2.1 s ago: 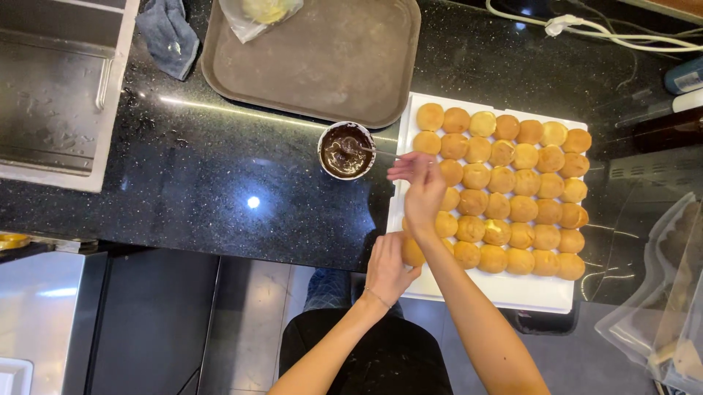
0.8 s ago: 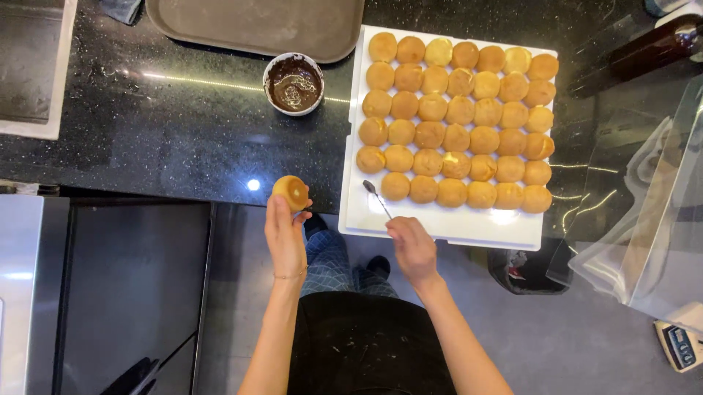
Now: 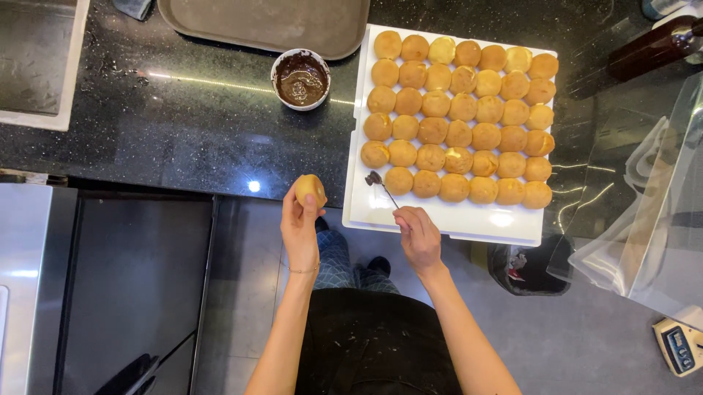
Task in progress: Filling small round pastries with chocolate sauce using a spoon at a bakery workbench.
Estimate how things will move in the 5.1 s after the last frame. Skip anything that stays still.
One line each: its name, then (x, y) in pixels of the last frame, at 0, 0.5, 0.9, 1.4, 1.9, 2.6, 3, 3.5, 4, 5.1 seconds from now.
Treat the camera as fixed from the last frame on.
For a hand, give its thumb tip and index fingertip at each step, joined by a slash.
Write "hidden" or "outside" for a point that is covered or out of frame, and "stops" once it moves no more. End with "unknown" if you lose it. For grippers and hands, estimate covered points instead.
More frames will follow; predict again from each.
long metal spoon: (389, 195) (401, 191) (416, 189) (438, 176) (313, 99) (354, 95) (352, 107) (433, 161) (412, 202) (417, 202)
round golden pastry: (310, 191) (312, 189) (360, 186) (369, 183) stops
round golden pastry: (399, 181) (399, 181) (399, 181) (399, 181) (399, 184) (400, 187) (301, 180) (257, 158) (311, 180) (329, 186)
left hand: (307, 196)/(304, 181) (323, 197)/(304, 177) (367, 196)/(341, 166) (373, 199)/(354, 170) (407, 205)/(405, 184) (412, 208)/(397, 176) (295, 183)/(315, 175) (266, 169)/(255, 145) (321, 191)/(302, 163) (344, 200)/(318, 167)
right hand: (396, 215)/(399, 212) (460, 204)/(441, 205) (443, 209)/(435, 209) (482, 196)/(467, 195) (321, 119)/(321, 111) (397, 82)/(380, 91) (376, 108)/(367, 110) (500, 176)/(475, 177) (418, 224)/(419, 222) (465, 221)/(449, 220)

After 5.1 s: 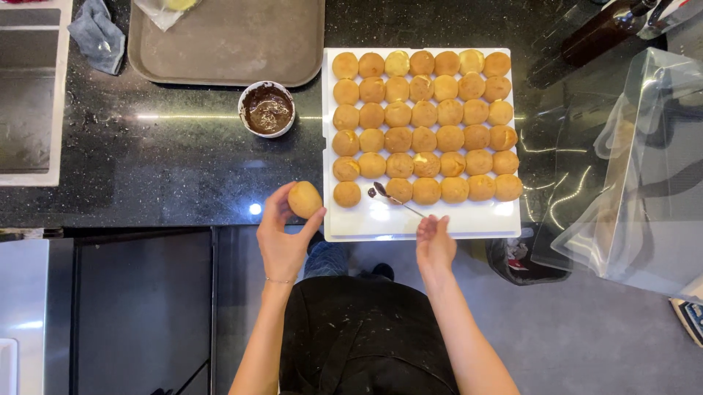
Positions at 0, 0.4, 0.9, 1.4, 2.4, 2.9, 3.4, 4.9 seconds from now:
long metal spoon: (402, 204) (430, 200) (453, 203) (476, 204) (418, 209) (436, 201) (458, 197) (324, 113)
round golden pastry: (304, 200) (374, 194) stops
round golden pastry: (399, 191) (399, 191) (399, 191) (395, 194) (353, 194) (378, 197) (395, 191) (398, 195)
round golden pastry: (426, 191) (426, 191) (426, 191) (426, 191) (426, 191) (426, 191) (426, 191) (296, 192)
left hand: (322, 211)/(294, 183) (381, 208)/(370, 180) (388, 214)/(381, 182) (400, 205)/(385, 178) (367, 208)/(342, 175) (388, 209)/(370, 179) (395, 209)/(397, 179) (280, 195)/(302, 175)
right hand: (450, 217)/(434, 218) (460, 217)/(448, 217) (494, 222)/(477, 221) (536, 228)/(509, 224) (428, 231)/(429, 229) (480, 217)/(464, 217) (506, 218)/(487, 216) (360, 126)/(355, 128)

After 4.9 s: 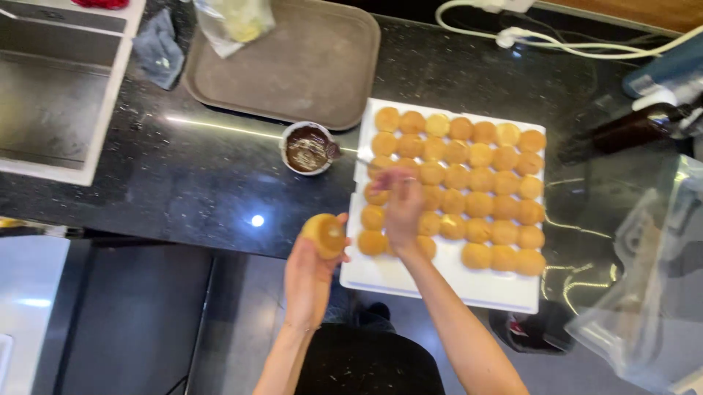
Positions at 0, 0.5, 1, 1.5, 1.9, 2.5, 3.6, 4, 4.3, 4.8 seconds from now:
long metal spoon: (360, 160) (310, 160) (350, 167) (467, 241) (458, 273) (473, 271) (504, 272) (524, 274) (553, 280) (483, 278)
round golden pastry: (324, 236) (211, 198) (218, 195) (304, 215) (385, 236) (398, 239) (440, 247) stops
round golden pastry: (476, 256) (476, 256) (476, 256) (476, 256) (476, 256) (476, 256) (476, 256) (476, 256) (470, 255) (412, 248)
left hand: (311, 240)/(332, 220) (197, 198)/(216, 186) (193, 205)/(216, 180) (284, 223)/(299, 197) (386, 245)/(376, 215) (409, 256)/(391, 221) (439, 263)/(442, 237) (469, 271)/(459, 241) (471, 268)/(462, 240) (413, 248)/(404, 234)
right hand: (394, 178)/(388, 178) (327, 178)/(323, 171) (380, 174)/(370, 174) (516, 259)/(501, 257) (463, 299)/(464, 295) (497, 298)/(488, 294) (532, 298)/(522, 296) (576, 304)/(555, 298) (614, 319)/(585, 308) (484, 310)/(490, 303)

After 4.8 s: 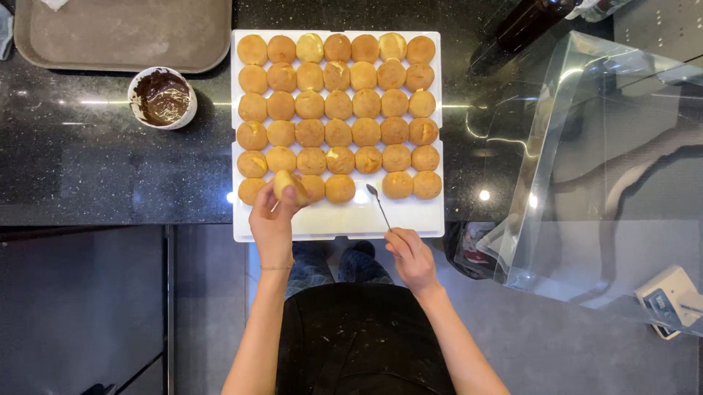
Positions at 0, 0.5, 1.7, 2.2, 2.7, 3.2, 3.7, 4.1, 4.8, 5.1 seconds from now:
long metal spoon: (381, 210) (382, 205) (455, 192) (469, 192) (414, 197) (406, 204) (412, 203) (448, 203) (471, 199) (453, 172)
round golden pastry: (289, 188) (307, 188) (367, 185) (364, 188) stops
round golden pastry: (398, 184) (398, 184) (398, 184) (397, 183) (348, 161) (333, 170) (342, 180) (365, 178) (388, 180) (385, 197)
left hand: (292, 188)/(287, 175) (319, 200)/(298, 174) (368, 201)/(364, 175) (405, 194)/(390, 170) (350, 168)/(346, 149) (342, 182)/(333, 154) (359, 195)/(339, 165) (377, 193)/(355, 158) (394, 203)/(381, 169) (335, 249)/(336, 242)
right hand: (386, 241)/(388, 233) (391, 232)/(392, 227) (516, 222)/(492, 215) (533, 226)/(506, 218) (430, 228)/(426, 224) (412, 234)/(414, 229) (420, 230)/(420, 224) (489, 227)/(471, 222) (527, 233)/(505, 223) (516, 209)/(492, 200)

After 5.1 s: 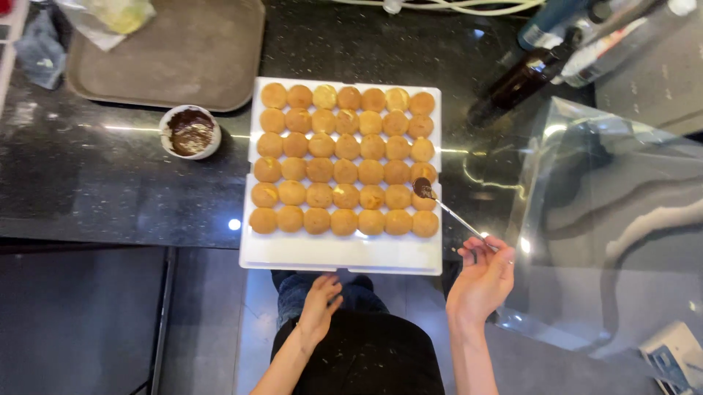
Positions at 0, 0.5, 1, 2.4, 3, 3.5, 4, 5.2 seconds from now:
long metal spoon: (453, 214) (402, 187) (208, 147) (318, 177) (486, 283) (438, 265) (440, 265) (466, 268)
white square tray of pastries: (345, 176) (334, 188) (338, 180) stops
round golden pastry: (425, 224) (425, 224) (425, 224) (425, 224) (417, 242) (348, 236) (373, 236) (420, 244)
left hand: (335, 281)/(337, 274) (316, 280)/(316, 274) (290, 288)/(293, 282) (321, 245)/(314, 225) (422, 255)/(413, 232) (341, 239)/(352, 229) (384, 248)/(367, 220) (418, 262)/(426, 239)
right hand: (511, 252)/(489, 242) (456, 214)/(436, 209) (223, 167)/(217, 154) (368, 186)/(359, 189) (547, 327)/(521, 316) (457, 292)/(451, 288) (446, 291)/(447, 286) (503, 301)/(488, 295)

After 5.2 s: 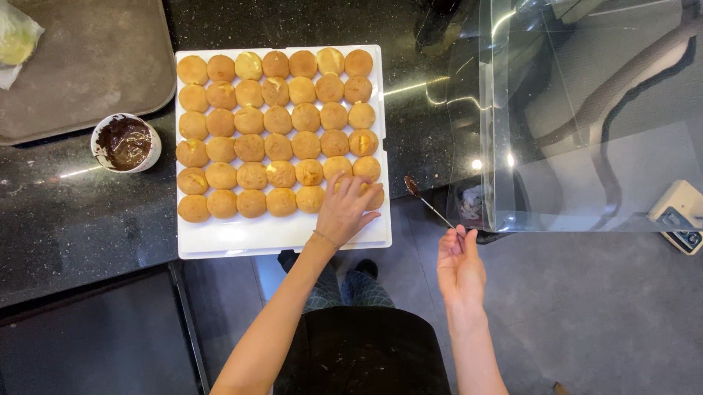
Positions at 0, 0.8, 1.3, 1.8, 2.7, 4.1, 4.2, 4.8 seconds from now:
long metal spoon: (433, 208) (434, 186) (381, 186) (383, 190) (443, 180) (372, 159) stops
round golden pastry: (367, 169) (367, 173) (314, 154) (324, 155) (367, 170) stops
round golden pastry: (364, 143) (364, 143) (364, 143) (364, 143) (364, 143) (285, 125) (286, 126) (322, 121)
left hand: (376, 213)/(375, 188) (379, 182)/(356, 152) (320, 153)/(315, 146) (327, 159)/(326, 144) (377, 176)/(352, 145) (284, 124)/(288, 121) (282, 126)/(287, 121) (319, 128)/(312, 115)
right hand: (475, 232)/(460, 230) (488, 216)/(466, 207) (407, 208)/(402, 205) (393, 214)/(395, 210) (505, 209)/(480, 201) (378, 187)/(380, 181) (377, 186)/(378, 181) (386, 179)/(385, 176)

